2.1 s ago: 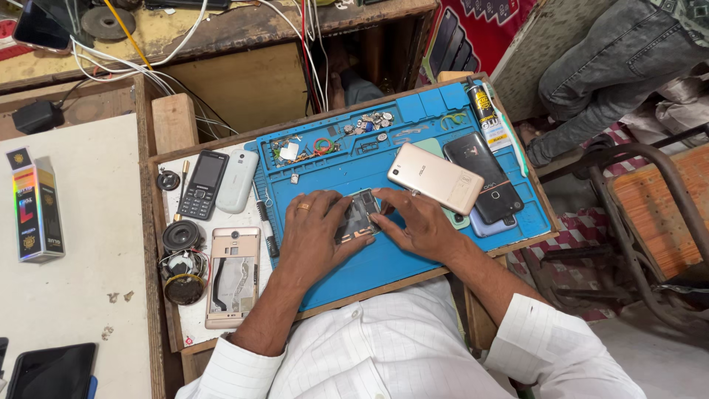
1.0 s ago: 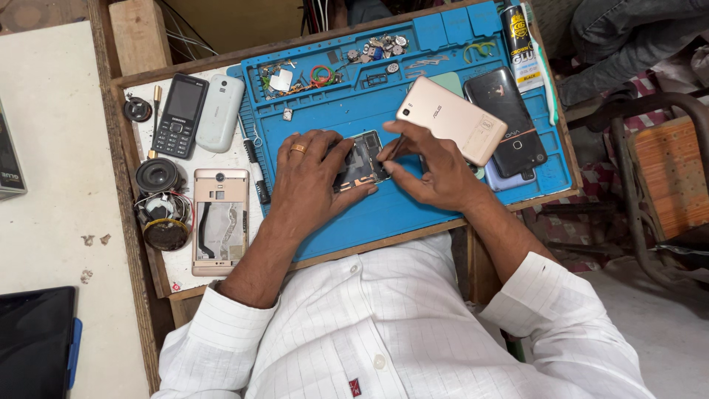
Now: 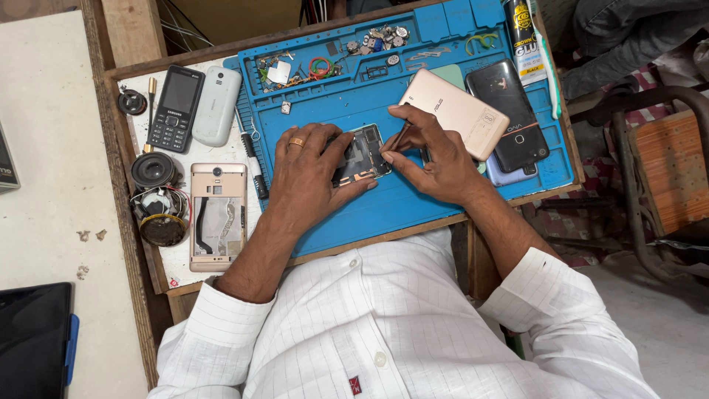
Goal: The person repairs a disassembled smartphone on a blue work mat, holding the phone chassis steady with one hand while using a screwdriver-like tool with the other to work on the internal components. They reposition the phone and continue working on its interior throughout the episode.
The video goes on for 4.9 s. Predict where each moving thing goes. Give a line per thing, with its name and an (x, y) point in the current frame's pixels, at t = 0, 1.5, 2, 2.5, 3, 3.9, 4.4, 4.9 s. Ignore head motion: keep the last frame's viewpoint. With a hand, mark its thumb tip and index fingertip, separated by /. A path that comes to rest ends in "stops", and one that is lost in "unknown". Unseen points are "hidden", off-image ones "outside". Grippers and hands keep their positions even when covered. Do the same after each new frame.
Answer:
opened smartphone chassis: (347, 160) (342, 159) (342, 158) (346, 159) (349, 169) (340, 171) (342, 175) (343, 179)
copper-coloured precision screwdriver: (397, 137) hidden hidden hidden (395, 153) (403, 140) (407, 131) (395, 125)
left hand: (374, 192)/(348, 138) (364, 186)/(343, 136) (364, 186)/(344, 138) (367, 184)/(346, 139) (372, 200)/(351, 145) (377, 189)/(370, 171) (325, 137)/(325, 130) (355, 169)/(349, 159)
right hand: (387, 158)/(394, 108) (373, 170)/(373, 128) (374, 169)/(375, 128) (380, 168)/(378, 126) (389, 173)/(381, 131) (391, 161)/(405, 106) (396, 146)/(418, 93) (385, 141)/(409, 93)

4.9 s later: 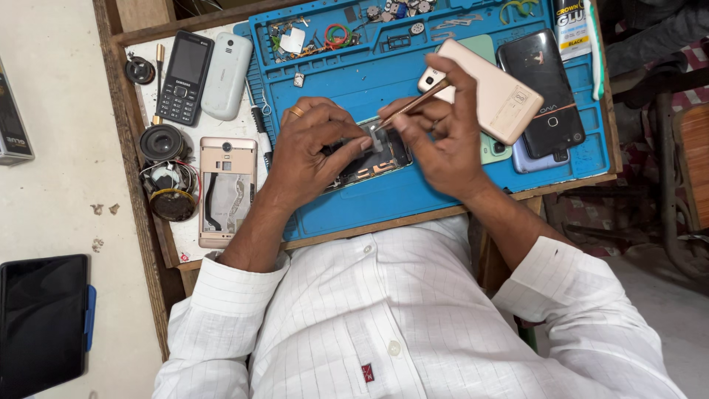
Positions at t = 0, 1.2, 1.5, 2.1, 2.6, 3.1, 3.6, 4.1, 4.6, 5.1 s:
opened smartphone chassis: (357, 158) (356, 149) (361, 150) (363, 145) (361, 148) (347, 150) (347, 150) (364, 141) (360, 145) (360, 145)
copper-coloured precision screwdriver: (415, 102) (414, 116) (416, 114) (433, 101) (442, 100) (482, 68) (421, 102) (409, 124) (357, 95) (355, 97)
small black phone speaker module: (399, 146) hidden hidden (421, 114) (418, 112) (422, 118) stops
left hand: (370, 148)/(364, 137) (384, 192)/(362, 121) (384, 188)/(360, 121) (383, 187)/(360, 114) (387, 195)/(363, 115) (376, 381)/(387, 319) (355, 265)/(349, 173) (346, 200)/(322, 119) (344, 210)/(313, 108) (345, 208)/(314, 110)
right hand: (404, 119)/(434, 67) (400, 150)/(417, 142) (404, 147)/(419, 144) (422, 130)/(436, 129) (427, 125)/(441, 131) (454, 93)/(453, 88) (422, 140)/(403, 112) (405, 136)/(423, 81) (354, 104)/(360, 66) (351, 106)/(357, 73)

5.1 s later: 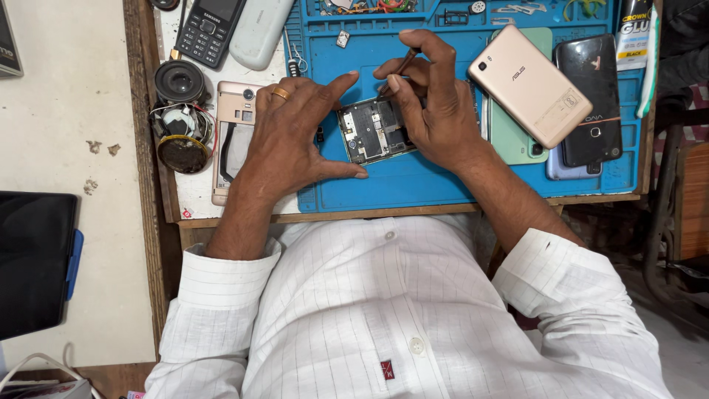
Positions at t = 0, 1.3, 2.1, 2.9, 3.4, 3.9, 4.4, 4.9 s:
opened smartphone chassis: (397, 123) (397, 123) (397, 123) (397, 123) (397, 123) (401, 124) (402, 144) (402, 145)
copper-coloured precision screwdriver: (400, 70) hidden hidden (384, 76) (387, 76) (400, 66) (409, 86) (398, 92)
left hand: (362, 187)/(351, 76) (357, 181)/(345, 78) (356, 180)/(345, 78) (359, 183)/(349, 82) (361, 184)/(351, 79) (360, 192)/(351, 103) (354, 203)/(352, 124) (353, 203)/(352, 126)
right hand: (392, 79)/(409, 43) (369, 105)/(364, 58) (367, 103)/(364, 55) (378, 99)/(387, 34) (377, 96)/(385, 39) (386, 84)/(406, 24) (399, 105)/(419, 49) (391, 109)/(403, 59)

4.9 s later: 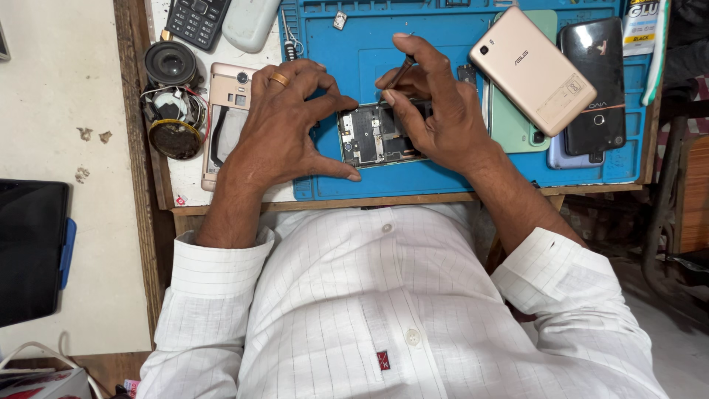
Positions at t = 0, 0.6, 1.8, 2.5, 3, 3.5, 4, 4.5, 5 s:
copper-coloured precision screwdriver: (398, 78) (395, 81) (391, 84) (387, 86) (388, 88) (388, 87) (387, 86) (390, 85) (409, 67)
right hand: (389, 96)/(403, 42) (388, 99)/(396, 49) (380, 102)/(386, 56) (372, 100)/(384, 48) (375, 102)/(387, 51) (378, 106)/(385, 59) (379, 108)/(387, 59) (375, 103)/(386, 49) (389, 91)/(416, 35)

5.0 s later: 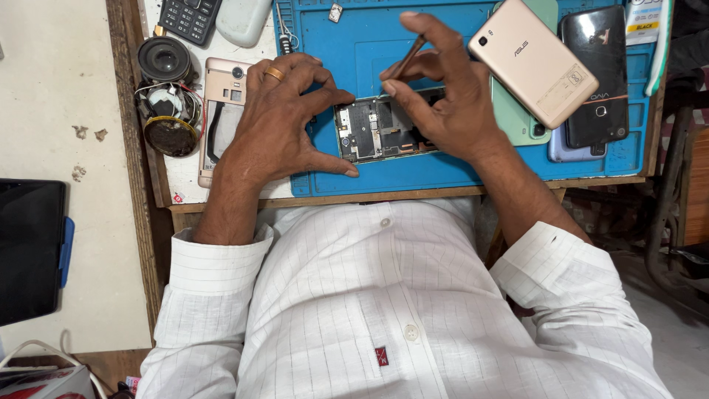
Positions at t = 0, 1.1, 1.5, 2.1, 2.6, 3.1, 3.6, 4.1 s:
copper-coloured precision screwdriver: (407, 60) (393, 69) (397, 67) (433, 53) (423, 64) (423, 68) (399, 86) (391, 97)
right hand: (386, 84)/(412, 27) (379, 90)/(398, 36) (383, 90)/(403, 36) (421, 69)/outside (418, 74)/(435, 9) (422, 80)/(428, 22) (394, 93)/(406, 53) (387, 105)/(395, 69)

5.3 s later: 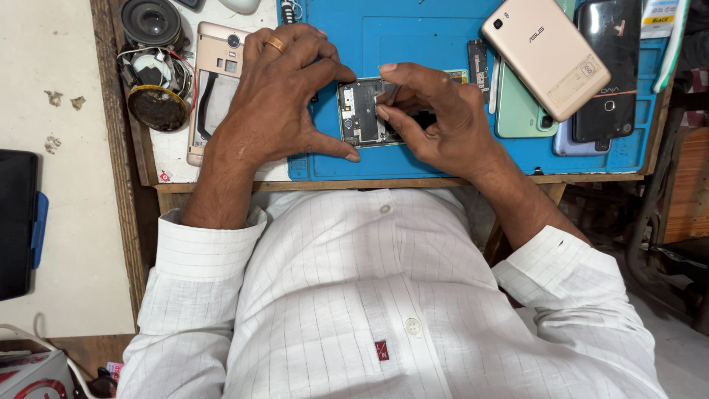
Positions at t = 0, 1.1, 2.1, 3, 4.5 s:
opened smartphone chassis: (402, 110) (402, 109) (402, 110) (402, 110) (399, 90)
copper-coloured precision screwdriver: (391, 96) (393, 100) (395, 93) (396, 91) (402, 63)
left hand: (349, 171)/(347, 83) (349, 172)/(347, 84) (349, 173)/(347, 85) (348, 174)/(346, 84) (354, 139)/(339, 61)
right hand: (383, 111)/(390, 69) (389, 112)/(396, 76) (382, 115)/(401, 59) (383, 112)/(399, 66) (387, 85)/(405, 22)

